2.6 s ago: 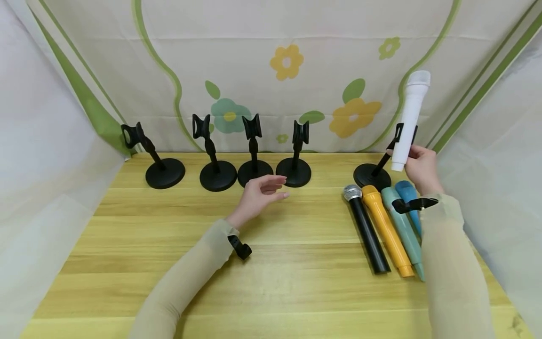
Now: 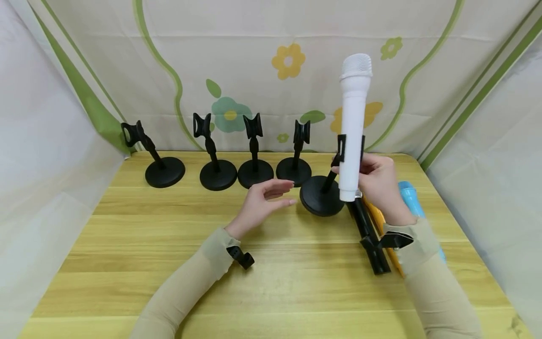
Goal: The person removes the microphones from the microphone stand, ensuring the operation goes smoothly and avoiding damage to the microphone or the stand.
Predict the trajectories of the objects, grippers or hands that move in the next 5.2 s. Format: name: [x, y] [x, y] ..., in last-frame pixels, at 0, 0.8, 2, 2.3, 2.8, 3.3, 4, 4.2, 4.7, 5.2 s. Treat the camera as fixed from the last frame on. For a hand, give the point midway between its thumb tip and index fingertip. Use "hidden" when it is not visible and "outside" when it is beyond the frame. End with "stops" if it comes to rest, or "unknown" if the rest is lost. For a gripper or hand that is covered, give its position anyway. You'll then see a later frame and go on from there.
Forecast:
white microphone: [352, 127] [295, 160] [285, 164] [285, 164] [285, 164] [285, 164] [284, 163] [283, 161] [284, 155] [286, 142]
black microphone stand: [332, 175] [290, 201] [282, 200] stops
left hand: [293, 192] [295, 207] [284, 207] stops
right hand: [340, 165] [294, 191] [289, 190] [303, 182] [312, 166] [288, 162] [284, 158] [284, 156] [284, 150] [286, 137]

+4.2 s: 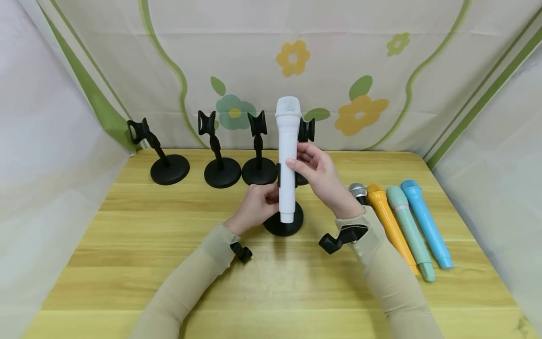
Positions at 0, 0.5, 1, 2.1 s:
white microphone: [288, 159] [289, 153] [290, 140] [320, 100]
right hand: [288, 154] [289, 148] [291, 135] [320, 96]

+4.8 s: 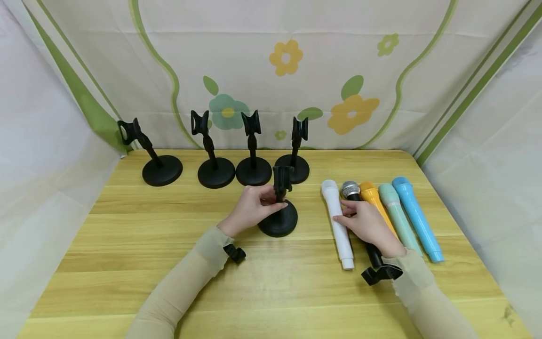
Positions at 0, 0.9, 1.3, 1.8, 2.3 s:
black microphone stand: [280, 197] [279, 197] [275, 196] [219, 177] [181, 182]
left hand: [287, 201] [286, 202] [279, 206] [224, 187] [186, 186]
right hand: [339, 209] [287, 186] [274, 185] [213, 162] [174, 169]

